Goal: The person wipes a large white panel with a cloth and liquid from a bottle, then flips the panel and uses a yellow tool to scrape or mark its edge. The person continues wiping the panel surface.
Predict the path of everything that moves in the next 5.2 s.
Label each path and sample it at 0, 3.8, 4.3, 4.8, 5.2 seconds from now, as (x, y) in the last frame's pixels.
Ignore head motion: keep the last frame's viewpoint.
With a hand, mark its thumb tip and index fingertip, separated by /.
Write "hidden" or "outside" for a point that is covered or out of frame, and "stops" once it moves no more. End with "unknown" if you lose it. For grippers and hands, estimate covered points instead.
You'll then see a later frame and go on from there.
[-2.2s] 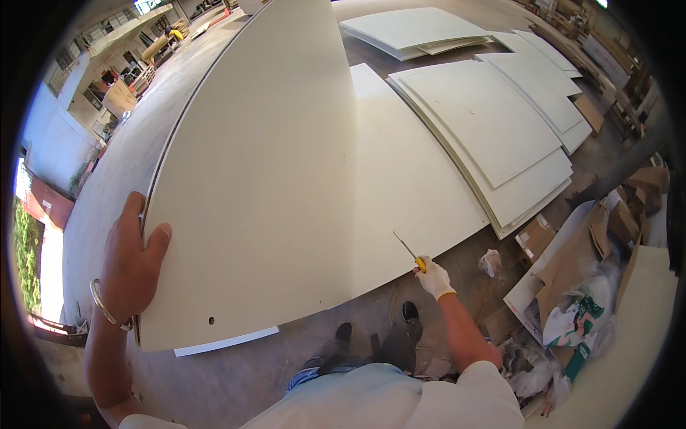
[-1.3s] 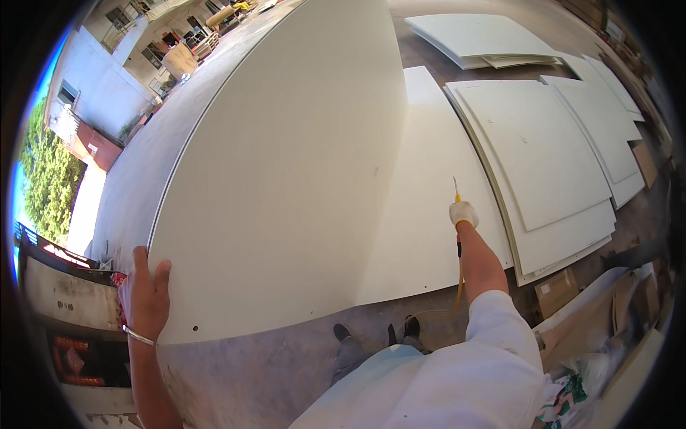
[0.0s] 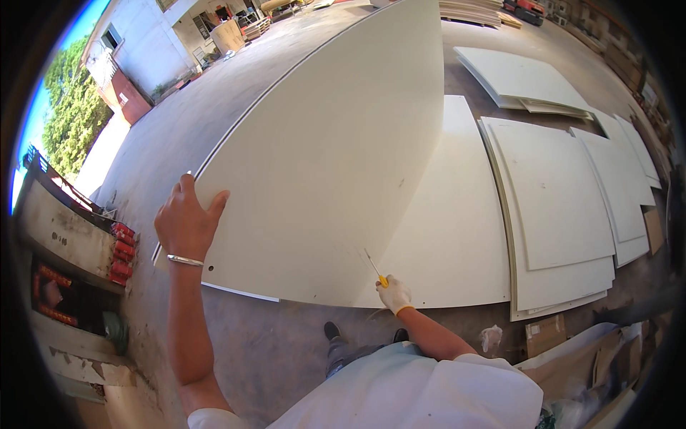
large white panel: (327, 161) hidden hidden (369, 124) (352, 147)
yellow air blow gun: (383, 281) (425, 251) (429, 274) (456, 287) (432, 274)
right hand: (378, 285)/(386, 285) (425, 255)/(423, 261) (426, 272)/(427, 279) (455, 291)/(457, 294) (430, 280)/(433, 279)

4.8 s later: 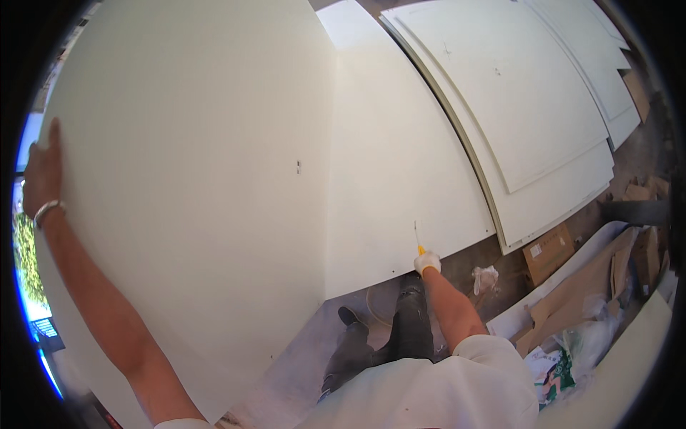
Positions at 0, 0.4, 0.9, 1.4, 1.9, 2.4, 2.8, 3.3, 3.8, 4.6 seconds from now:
large white panel: (193, 161) (163, 268) (144, 415) (148, 415) (170, 396) (176, 391) (140, 414) (141, 391) (138, 389) (138, 383)
yellow air blow gun: (421, 250) (381, 261) (212, 373) outside outside outside (219, 399) (236, 348) (245, 323) hidden
right hand: (421, 258)/(426, 256) (380, 271)/(384, 264) (206, 374)/(198, 360) (161, 421)/(152, 403) outside/(199, 427) outside/(282, 427) (330, 387)/(336, 374) (283, 359)/(296, 357) (239, 334)/(247, 327) (244, 347)/(250, 339)

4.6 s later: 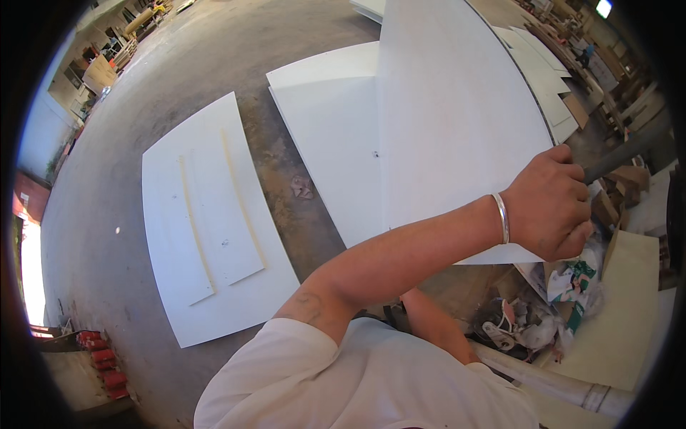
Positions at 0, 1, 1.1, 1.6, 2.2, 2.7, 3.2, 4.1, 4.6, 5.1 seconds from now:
large white panel: (456, 118) (465, 124) (469, 118) (550, 105) (562, 119) (504, 147) (497, 159) (435, 175) (409, 184) (389, 189)
yellow air blow gun: hidden (442, 308) (453, 312) (479, 248) (574, 99) (615, 165) (596, 217) (532, 265) (496, 259) (467, 260)
left hand: (573, 230)/(558, 220) (583, 229)/(565, 222) (581, 230)/(564, 223) (568, 223)/(547, 214) (554, 212)/(563, 164) (423, 253)/(427, 260) (407, 265)/(412, 274) (366, 265)/(372, 277) (340, 251)/(345, 263) (312, 245)/(317, 256)
right hand: (383, 251)/(384, 244) (435, 306)/(441, 297) (445, 311)/(450, 301) (469, 254)/(468, 242) (577, 98)/(545, 102) (598, 167)/(601, 167) (586, 218)/(587, 214) (524, 268)/(525, 263) (488, 260)/(491, 258) (458, 261)/(461, 259)

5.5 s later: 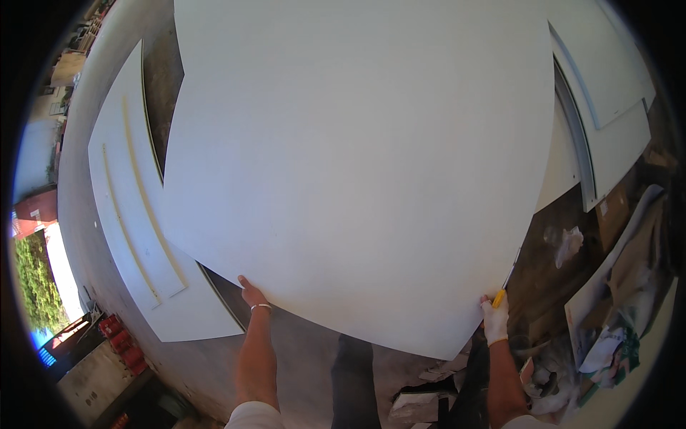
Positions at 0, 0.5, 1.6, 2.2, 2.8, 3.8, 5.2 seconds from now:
large white panel: (364, 139) (362, 144) (376, 136) (378, 151) (352, 203) (350, 229) (354, 134)
yellow air blow gun: (498, 298) (512, 300) (541, 250) (521, 306) (541, 297) (564, 275) (516, 268)
left hand: (238, 273)/(255, 279) (254, 298)/(271, 298) (334, 318)/(350, 321) (355, 296)/(363, 304) (210, 264)/(202, 263) (224, 305)/(229, 307) (332, 318)/(343, 310)
right hand: (485, 298)/(492, 291) (500, 301)/(503, 295) (531, 252)/(535, 247) (512, 304)/(520, 300) (530, 299)/(529, 294) (553, 274)/(552, 272) (506, 265)/(515, 265)

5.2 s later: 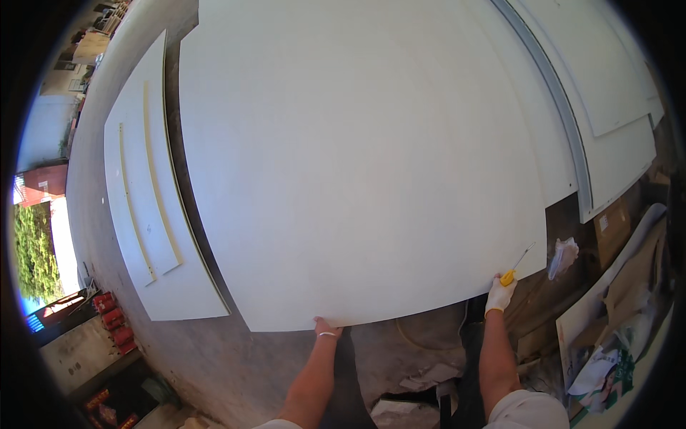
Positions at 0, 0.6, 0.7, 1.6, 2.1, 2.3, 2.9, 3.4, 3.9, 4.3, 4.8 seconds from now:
large white panel: (354, 134) (361, 129) (362, 129) (353, 154) (335, 137) (335, 140) (322, 120) (322, 120) (314, 132) (310, 109) (310, 109)
yellow air blow gun: (507, 278) (500, 270) (493, 292) (438, 296) (460, 324) (406, 320) (376, 352) (281, 286) (281, 269) (301, 242) (305, 244)
grey-brown cloth: hidden hidden hidden hidden hidden hidden hidden hidden hidden (211, 147) (224, 132)
left hand: (316, 311)/(329, 305) (325, 297)/(336, 295) (327, 296)/(338, 296) (343, 303)/(340, 301) (276, 302)/(262, 294) (279, 297)/(263, 288) (288, 305)/(286, 291) (229, 206)/(223, 185) (219, 171)/(213, 167) (219, 161)/(220, 154) (232, 140)/(231, 139)
right hand: (496, 274)/(506, 274) (493, 277)/(503, 267) (491, 298)/(503, 282) (428, 304)/(437, 296) (450, 327)/(461, 320) (400, 323)/(409, 319) (374, 356)/(385, 356) (275, 289)/(286, 278) (274, 274)/(284, 259) (295, 247)/(304, 234) (302, 246)/(306, 232)

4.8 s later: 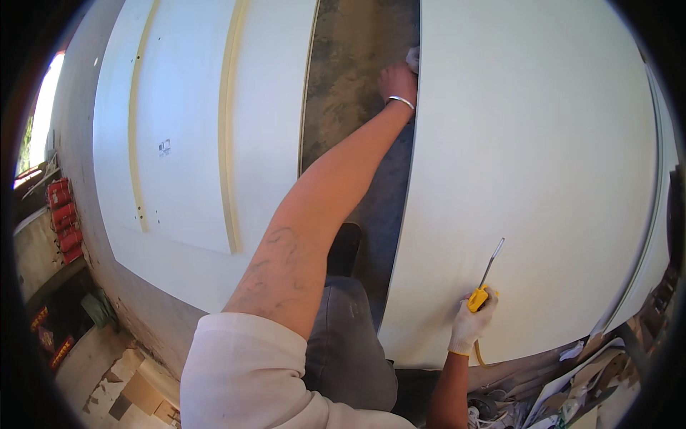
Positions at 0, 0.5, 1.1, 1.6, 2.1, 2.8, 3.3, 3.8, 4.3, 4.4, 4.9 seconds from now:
yellow air blow gun: (477, 299) (485, 281) (486, 331) (466, 352) (458, 374) (450, 364) (461, 371) (451, 370) (452, 382) (454, 385) (450, 377)
grey-brown cloth: (413, 59) (382, 159) (457, 287) (442, 301) (449, 325) (374, 321) (540, 310) (531, 274) (572, 300) (548, 324) (570, 130)
left hand: (410, 77)/(406, 73) (377, 153)/(372, 142) (421, 304)/(452, 285) (411, 290)/(433, 286) (411, 324)/(430, 328) (344, 319)/(361, 334) (515, 310)/(527, 309) (497, 281)/(519, 275) (554, 311)/(565, 305) (530, 329)/(539, 326) (565, 157)/(572, 139)
right hand: (468, 298)/(484, 287) (478, 286)/(490, 275) (479, 329)/(492, 323) (463, 357)/(471, 350) (458, 379)/(466, 373) (453, 369)/(458, 361) (459, 376)/(470, 370) (449, 376)/(456, 371) (452, 383)/(459, 380) (452, 384)/(461, 382) (449, 378)/(456, 375)

